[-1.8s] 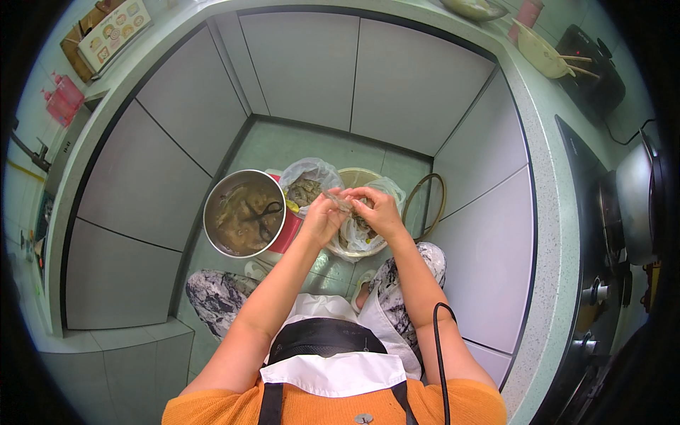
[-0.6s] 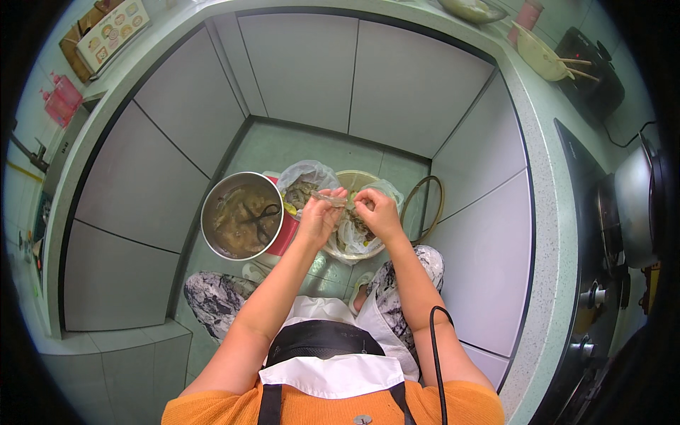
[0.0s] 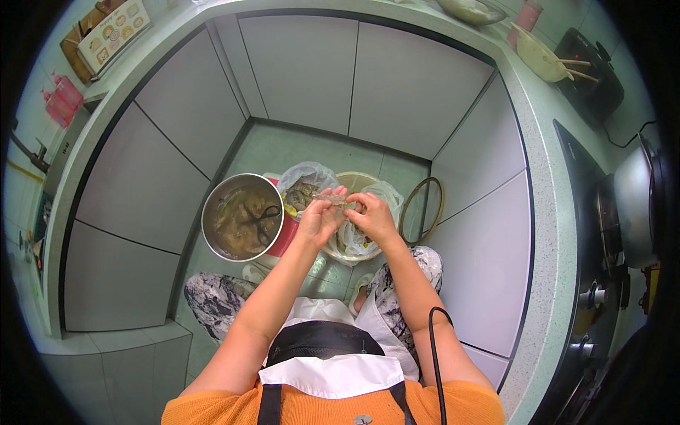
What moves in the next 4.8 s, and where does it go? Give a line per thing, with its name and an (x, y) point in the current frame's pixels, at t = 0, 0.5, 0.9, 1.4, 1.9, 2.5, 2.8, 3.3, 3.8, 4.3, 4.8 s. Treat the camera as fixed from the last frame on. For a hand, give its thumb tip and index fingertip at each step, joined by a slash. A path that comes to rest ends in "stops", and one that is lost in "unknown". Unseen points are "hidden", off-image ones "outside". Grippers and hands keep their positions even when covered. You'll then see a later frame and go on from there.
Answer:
raw grey shrimp: (334, 200) (332, 199) (340, 205) (345, 211) (347, 210) (350, 212) (348, 210) (350, 209) stops
left hand: (330, 202)/(330, 189) (330, 205)/(331, 191) (336, 213)/(341, 204) (343, 219)/(346, 213) (345, 220)/(346, 209) (345, 211)/(350, 211) (345, 211)/(352, 210) (349, 212)/(352, 212) stops

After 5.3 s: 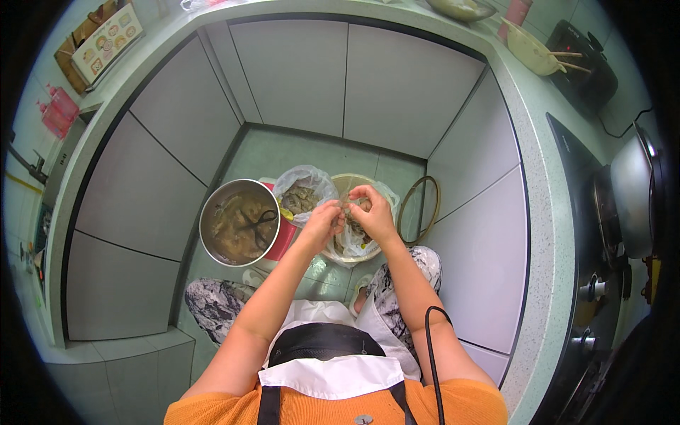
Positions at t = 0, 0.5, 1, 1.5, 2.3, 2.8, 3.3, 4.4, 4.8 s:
right hand: (352, 205)/(354, 194) (351, 208)/(352, 201) (352, 210)/(355, 204) (353, 210)/(357, 208) (359, 203)/(360, 202) (353, 207)/(357, 202) stops

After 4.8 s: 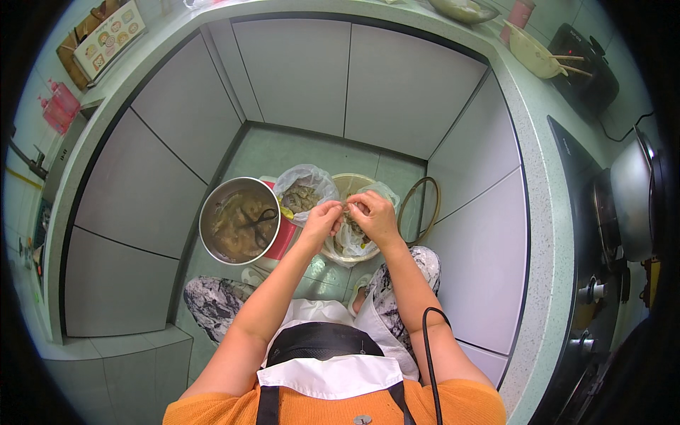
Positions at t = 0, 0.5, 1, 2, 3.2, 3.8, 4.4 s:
left hand: (340, 206)/(344, 209) (340, 206)/(344, 209) (345, 209)/(349, 208) (342, 209)/(349, 207) (342, 209)/(349, 206) (331, 203)/(339, 196) (346, 220)/(348, 195)
right hand: (353, 207)/(354, 202) (352, 209)/(353, 205) (351, 209)/(353, 205) (352, 207)/(351, 207) (350, 209)/(353, 205) (362, 196)/(363, 195) (355, 192)/(352, 183)

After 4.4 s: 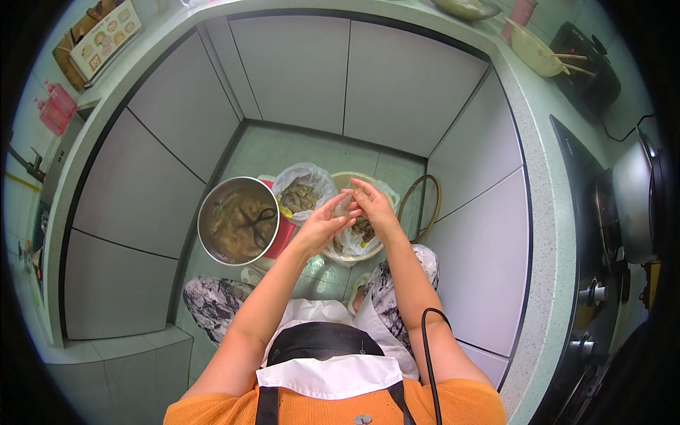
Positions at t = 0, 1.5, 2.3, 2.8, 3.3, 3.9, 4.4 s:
left hand: (346, 219)/(347, 195) (343, 214)/(350, 214) (341, 210)/(348, 207) (339, 208)/(346, 209) (335, 207)/(342, 210) (331, 209)/(337, 207) (327, 209)/(336, 208)
right hand: (355, 191)/(352, 181) (357, 194)/(352, 182) (358, 191)/(351, 183) (349, 198)/(347, 185) (349, 197)/(343, 187) (348, 201)/(341, 190) (345, 213)/(342, 201)

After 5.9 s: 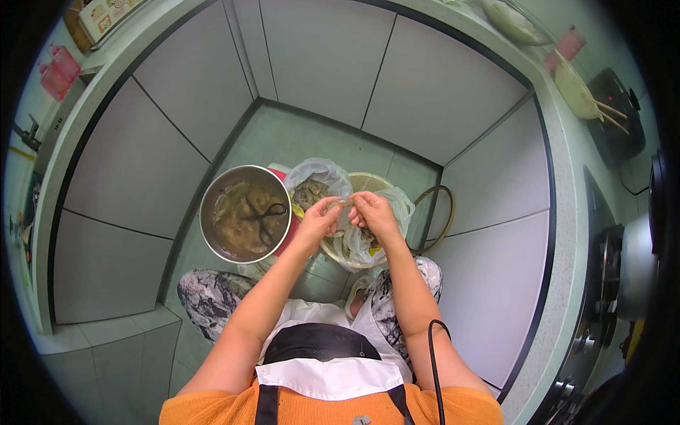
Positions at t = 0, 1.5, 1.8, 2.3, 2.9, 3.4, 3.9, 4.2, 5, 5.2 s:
black kitchen scissors: (262, 218) (262, 218) (262, 218) (259, 213) (252, 207) (260, 213) (284, 214) (350, 227) (387, 235) (388, 235)
raw grey shrimp: hidden hidden hidden hidden (245, 206) (237, 200) (248, 193) (304, 189) (362, 198) (362, 198)
left hand: (336, 205)/(341, 201) (258, 236)/(256, 231) (269, 240)/(276, 234) (272, 239)/(271, 233) (250, 212)/(247, 200) (240, 202)/(242, 197) (254, 195)/(252, 191) (306, 194)/(306, 188) (362, 199)/(361, 198) (360, 197)/(357, 199)
right hand: (356, 197)/(348, 198) (306, 223)/(303, 220) (290, 213)/(290, 206) (284, 213)/(282, 202) (276, 209)/(278, 198) (275, 211)/(276, 203) (290, 212)/(294, 202) (345, 226)/(348, 221) (371, 238)/(370, 236) (373, 239)/(371, 237)

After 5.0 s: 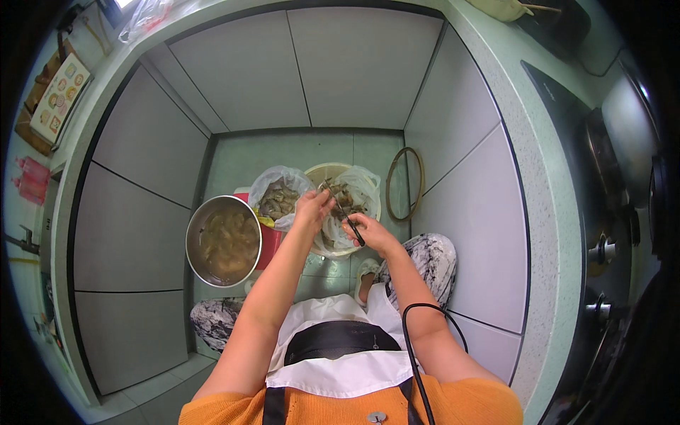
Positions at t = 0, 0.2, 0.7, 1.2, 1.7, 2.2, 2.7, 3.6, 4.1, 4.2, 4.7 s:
raw grey shrimp: (325, 190) (326, 190) (330, 200) (326, 204) (328, 201) (331, 206) (323, 193) (320, 191) (322, 194) stops
right hand: (343, 226)/(344, 224) (345, 225)/(346, 224) (344, 229)/(352, 219) (351, 225)/(348, 223) (351, 227)/(350, 225) (351, 227)/(351, 229) (359, 228)/(364, 213) (354, 231)/(354, 222) (355, 231)/(356, 226) (356, 230)/(356, 223) (358, 231)/(359, 220)

